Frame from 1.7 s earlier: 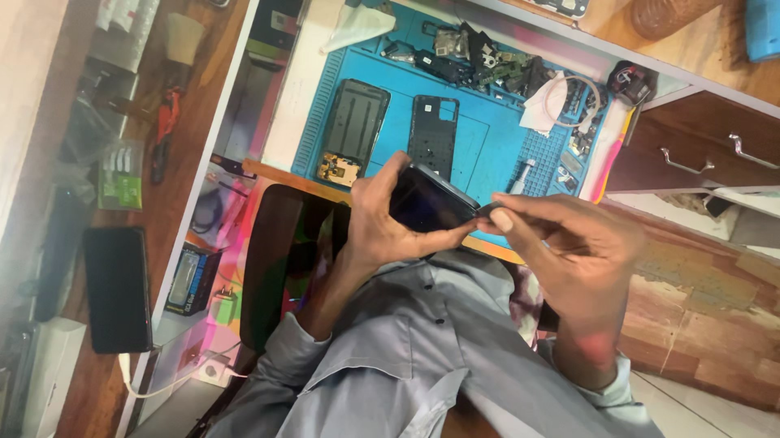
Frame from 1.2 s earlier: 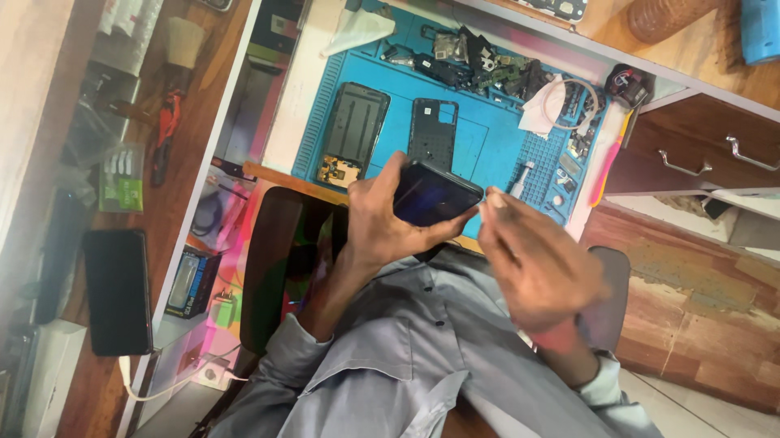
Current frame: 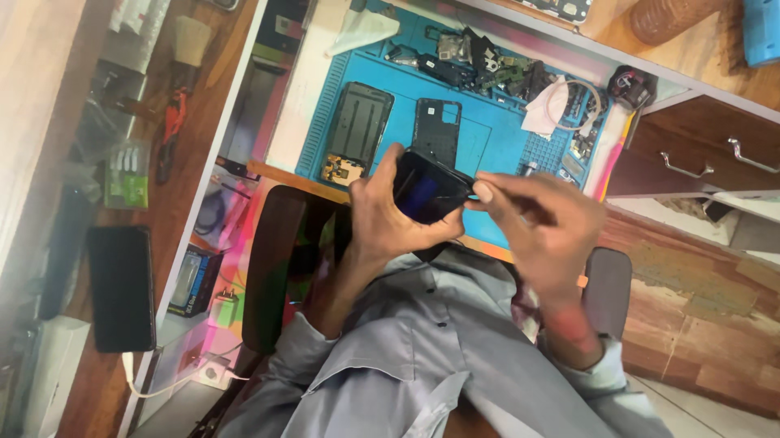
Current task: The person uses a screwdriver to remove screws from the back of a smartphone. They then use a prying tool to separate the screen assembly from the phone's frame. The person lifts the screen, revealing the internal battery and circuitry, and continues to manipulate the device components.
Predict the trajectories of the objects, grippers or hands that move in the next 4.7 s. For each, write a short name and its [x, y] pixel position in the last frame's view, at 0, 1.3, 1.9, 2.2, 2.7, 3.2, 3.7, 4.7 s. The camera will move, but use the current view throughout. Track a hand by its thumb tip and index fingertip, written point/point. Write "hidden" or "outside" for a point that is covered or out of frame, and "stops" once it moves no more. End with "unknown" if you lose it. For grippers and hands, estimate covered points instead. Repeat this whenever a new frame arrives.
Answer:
smartphone with yellow-edged battery: [430, 190] [401, 224] [406, 215] [414, 215] [418, 219] [420, 220] [421, 222] [436, 239]
silver precision screwdriver: [529, 169] [529, 169] [529, 169] [527, 185] [529, 185] [529, 182] [527, 182] [619, 158]
small flat metal prying blade: [473, 195] [501, 181] [499, 169] [499, 169] [499, 169] [499, 169] [499, 169] hidden
left hand: [461, 204]/[417, 154] [345, 190]/[424, 212] [346, 162]/[447, 203] [355, 158]/[466, 209] [361, 162]/[474, 214] [361, 164]/[476, 217] [365, 171]/[486, 216] [420, 179]/[491, 128]
right hand: [482, 191]/[488, 178] [486, 174]/[482, 166] [504, 194]/[538, 153] [523, 197]/[548, 162] [524, 189]/[555, 156] [521, 186]/[554, 151] [517, 186]/[549, 152] [602, 177]/[733, 156]

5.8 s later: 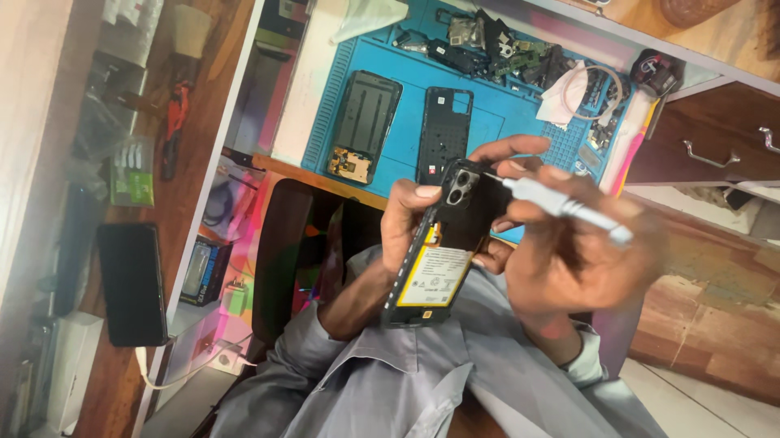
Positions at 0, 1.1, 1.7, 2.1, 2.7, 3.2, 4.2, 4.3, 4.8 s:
smartphone with yellow-edged battery: [444, 242] [430, 199] [423, 189] [420, 191] [419, 193] [420, 196] [431, 211] [435, 213] [427, 212]
silver precision screwdriver: [563, 206] [502, 119] [480, 110] [486, 115] [483, 127] [489, 130] [515, 159] [520, 160] [553, 138]
left hand: [428, 189]/[530, 155] [417, 118]/[500, 92] [411, 118]/[480, 95] [405, 117]/[476, 88] [401, 122]/[475, 88] [390, 115]/[476, 89] [404, 145]/[482, 112] [411, 150]/[484, 125] [402, 151]/[457, 112]
right hand: [547, 198]/[634, 189] [521, 130]/[537, 78] [495, 119]/[512, 66] [517, 122]/[527, 71] [516, 135]/[518, 86] [509, 133]/[521, 100] [538, 161]/[575, 130] [527, 172]/[586, 132] [546, 149]/[644, 107]

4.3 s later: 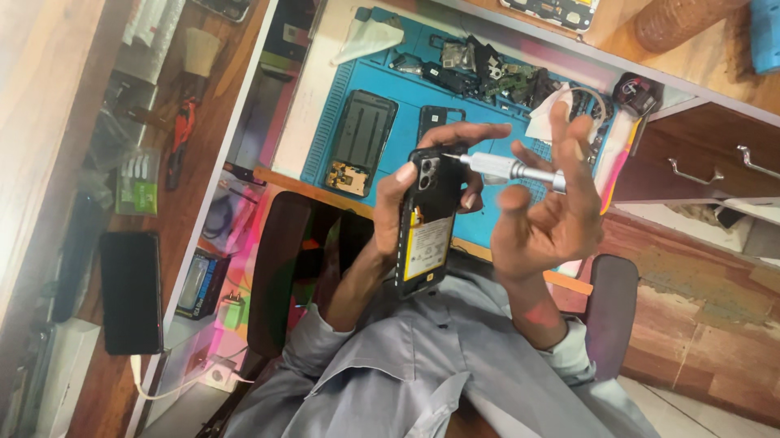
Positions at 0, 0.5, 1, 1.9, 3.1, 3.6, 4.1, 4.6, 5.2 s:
smartphone with yellow-edged battery: [430, 220] [423, 220] [424, 208] [439, 208] [446, 200] [447, 207] [448, 217] [457, 178] [423, 175]
silver precision screwdriver: [509, 169] [539, 149] [531, 179] [546, 186] stops
left hand: [406, 161]/[475, 137] [398, 163]/[449, 126] [437, 205]/[422, 125] [452, 236]/[465, 150] [474, 236]/[479, 159] [467, 249]/[480, 167] [457, 259]/[486, 187] [473, 206]/[464, 137] [420, 125]/[443, 132]
right hand: [516, 181]/[568, 142] [533, 158]/[622, 119] [518, 185]/[530, 155] [469, 224]/[455, 197] [495, 188]/[484, 198] [499, 184]/[482, 200] [499, 210]/[478, 207] [498, 188]/[475, 166] [423, 201]/[441, 148]

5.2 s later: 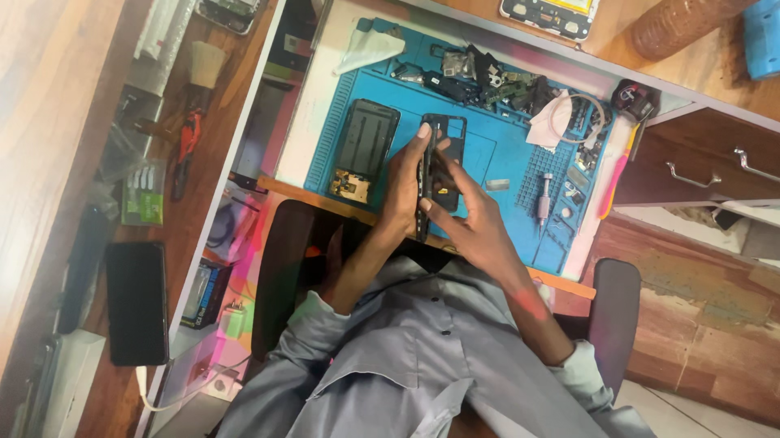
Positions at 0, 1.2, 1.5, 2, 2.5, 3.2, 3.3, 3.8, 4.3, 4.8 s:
smartphone with yellow-edged battery: [424, 180] [394, 177] [380, 184] [379, 183] [382, 189] [389, 189] [389, 189] [389, 192] [443, 190] [452, 180]
black plastic phone frame: [435, 176] [469, 168] [452, 158] [432, 157] [443, 158] [448, 156] [447, 157] [447, 120] stops
left hand: [421, 131]/[444, 138] [357, 132]/[415, 128] [340, 140]/[399, 136] [339, 141]/[395, 137] [345, 146]/[397, 143] [356, 145]/[409, 143] [355, 144]/[409, 143] [346, 142]/[415, 137] [410, 156]/[405, 105] [452, 184]/[454, 166]
right hand: [424, 206]/[442, 154] [484, 169]/[477, 147] [469, 150]/[461, 136] [459, 152]/[464, 132] [465, 158]/[472, 140] [471, 159]/[476, 144] [470, 160]/[475, 147] [507, 165]/[518, 153] [451, 228]/[445, 191] [453, 224]/[456, 208]

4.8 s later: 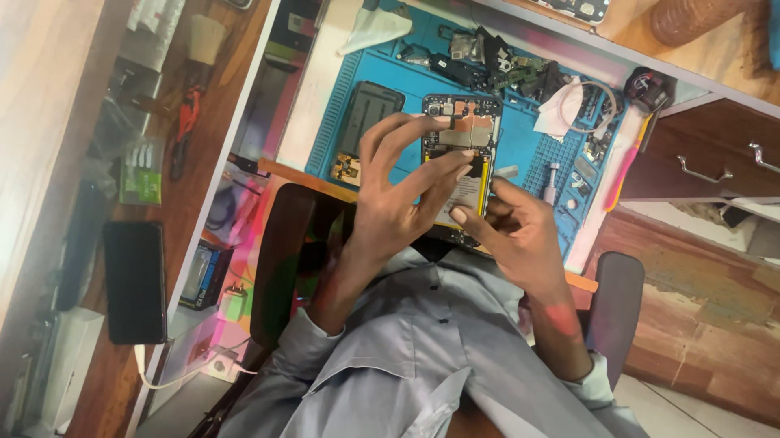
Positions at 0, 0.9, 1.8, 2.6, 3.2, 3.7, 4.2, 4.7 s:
smartphone with yellow-edged battery: [458, 170] [458, 177] [442, 179] [459, 186] [452, 175] [449, 180] [443, 188] [447, 193]
left hand: [459, 175]/[462, 155] [462, 168]/[454, 157] [372, 139]/[460, 122] [385, 139]/[485, 128] [399, 130]/[457, 94] [408, 139]/[466, 122] [403, 149]/[462, 125] [421, 152]/[477, 154]
right hand: [458, 216]/[462, 199] [451, 215]/[450, 202] [518, 199]/[510, 180] [580, 187]/[572, 205] [474, 204]/[489, 186] [462, 169]/[472, 156] [457, 187]/[472, 156] [474, 179]/[485, 163]

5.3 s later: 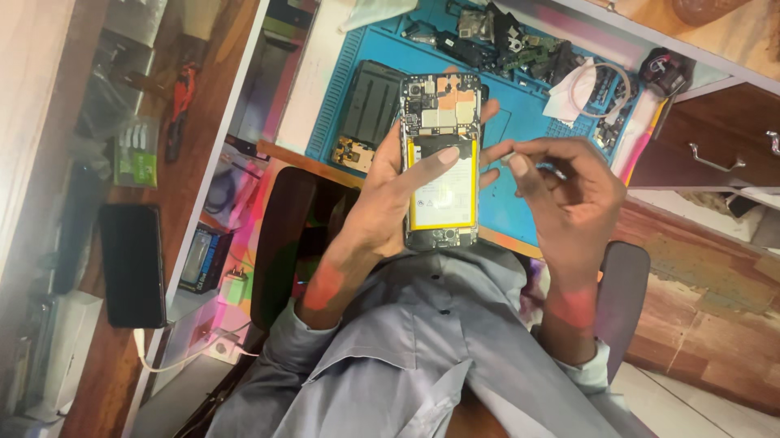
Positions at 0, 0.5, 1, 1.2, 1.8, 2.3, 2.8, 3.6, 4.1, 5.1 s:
smartphone with yellow-edged battery: [441, 162] [429, 164] [448, 180] [446, 180] [434, 160] [433, 164] [439, 160] [457, 157] [450, 157] [410, 140]
small flat metal prying blade: [513, 159] [513, 159] [511, 164] [507, 165] [532, 186] [476, 176] [475, 174] [468, 182] [471, 179] [465, 169]
left hand: [453, 153]/[462, 91] [427, 212]/[415, 61] [440, 229]/[421, 56] [420, 238]/[419, 53] [366, 135]/[388, 57] [373, 150]/[403, 74] [391, 158]/[436, 99] [429, 165]/[470, 121] [416, 142]/[460, 107] [470, 156]/[415, 113]
right hand: [516, 158]/[524, 146] [545, 182]/[567, 170] [515, 164]/[515, 150] [510, 163]/[504, 152] [533, 191]/[545, 178] [485, 185]/[503, 178] [476, 185]/[493, 144] [480, 177]/[469, 166] [474, 169]/[460, 169] [468, 162]/[454, 158]

